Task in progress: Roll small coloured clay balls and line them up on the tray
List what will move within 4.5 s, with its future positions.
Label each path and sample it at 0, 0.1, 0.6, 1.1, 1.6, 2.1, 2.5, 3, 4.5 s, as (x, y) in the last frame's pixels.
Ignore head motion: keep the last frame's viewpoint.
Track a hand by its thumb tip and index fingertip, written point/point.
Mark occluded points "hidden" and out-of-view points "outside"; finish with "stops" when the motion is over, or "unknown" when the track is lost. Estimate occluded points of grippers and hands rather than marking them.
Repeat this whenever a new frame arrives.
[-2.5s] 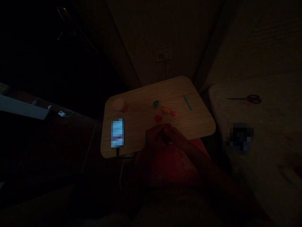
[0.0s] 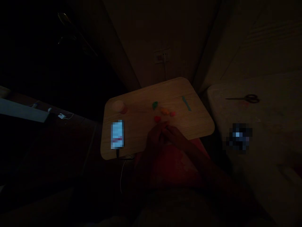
left hand: (165, 132)/(169, 123) (165, 132)/(169, 122) (167, 134)/(165, 118) (167, 135)/(170, 124) (168, 136)/(167, 132) (166, 131)/(170, 127) (168, 134)/(168, 121) (167, 132)/(169, 129) (168, 133)/(171, 124)
right hand: (160, 129)/(163, 137) (160, 130)/(162, 136) (162, 130)/(161, 134) (165, 130)/(169, 139) (164, 133)/(166, 142) (163, 129)/(162, 137) (165, 127)/(166, 137) (165, 130)/(164, 139) (166, 128)/(168, 140)

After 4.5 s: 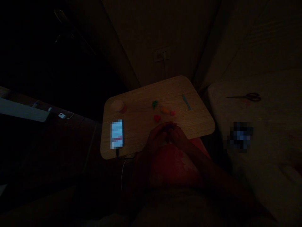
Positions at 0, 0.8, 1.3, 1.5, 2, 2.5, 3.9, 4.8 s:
dark purple clay ball: (167, 128) (166, 129) (166, 129) (164, 129) (161, 130) (148, 115) stops
green clay piece: (155, 104) (155, 104) (155, 104) (155, 104) (155, 104) (155, 104) (168, 121) (166, 129)
left hand: (167, 133)/(171, 123) (164, 129)/(167, 127) (165, 131)/(170, 124) (168, 134)/(169, 122) (164, 128)/(166, 127) (149, 116)/(152, 109) (170, 124)/(170, 116) (173, 132)/(167, 126)
right hand: (166, 128)/(167, 139) (161, 128)/(162, 136) (164, 128)/(166, 136) (164, 129)/(168, 140) (163, 128)/(163, 138) (175, 121)/(173, 126) (169, 126)/(172, 121) (168, 124)/(168, 131)

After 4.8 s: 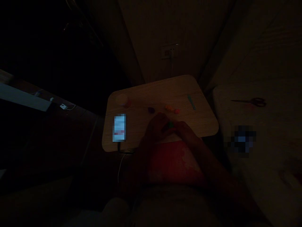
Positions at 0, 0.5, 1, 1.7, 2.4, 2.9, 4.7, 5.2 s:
green clay piece: (170, 125) (170, 125) (170, 125) (169, 125) (170, 126) (169, 125) hidden (118, 96)
left hand: (176, 130)/(171, 123) (170, 127)/(169, 127) (174, 127)/(170, 124) (171, 125)/(170, 124) (171, 125)/(171, 123) (172, 127)/(173, 119) unknown

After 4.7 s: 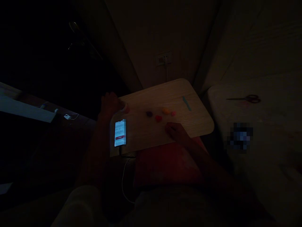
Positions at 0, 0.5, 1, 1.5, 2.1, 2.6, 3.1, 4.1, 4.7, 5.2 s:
green clay piece: hidden (117, 103) (125, 102) (170, 122) (170, 125) (169, 126) (168, 125) stops
right hand: (165, 127)/(169, 134) (165, 126)/(170, 133) (164, 127)/(170, 134) (174, 121)/(165, 126) (169, 123)/(165, 125) (171, 121)/(171, 131) (170, 122)/(161, 123) (169, 126)/(166, 130) (172, 121)/(170, 127) (166, 125)/(166, 127)

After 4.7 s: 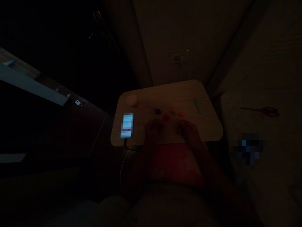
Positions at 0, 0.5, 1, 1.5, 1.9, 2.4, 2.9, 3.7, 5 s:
green clay piece: (173, 125) (173, 126) (171, 126) (171, 127) (171, 127) (171, 129) (170, 129) (169, 127) (133, 102)
left hand: (161, 119)/(162, 124) (171, 127)/(174, 119) (172, 128)/(172, 124) (172, 129)/(173, 124) (172, 131)/(174, 126) (172, 128)/(168, 135) (172, 128)/(166, 136) (171, 128)/(170, 127) (134, 104)/(132, 100)
right hand: (181, 121)/(176, 127) (173, 124)/(173, 127) (172, 126)/(169, 126) (173, 125)/(171, 128) (171, 124)/(173, 132) (172, 125)/(174, 134) (168, 131)/(168, 133) (173, 125)/(174, 135) (173, 126)/(170, 123)

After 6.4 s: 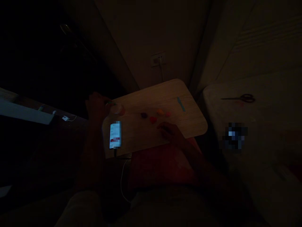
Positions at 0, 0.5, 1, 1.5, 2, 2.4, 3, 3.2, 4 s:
green clay piece: (111, 104) (112, 103) (145, 115) (165, 127) stops
left hand: (114, 102)/(110, 103) (111, 101)/(110, 100) (145, 115)/(142, 111) (165, 128)/(164, 125) (165, 129)/(162, 121) (166, 131)/(164, 124) (162, 127)/(165, 123) stops
right hand: (160, 130)/(158, 130) (160, 130)/(158, 130) (161, 127)/(158, 128) (167, 127)/(159, 126) (163, 127)/(158, 123) (163, 126)/(158, 125) stops

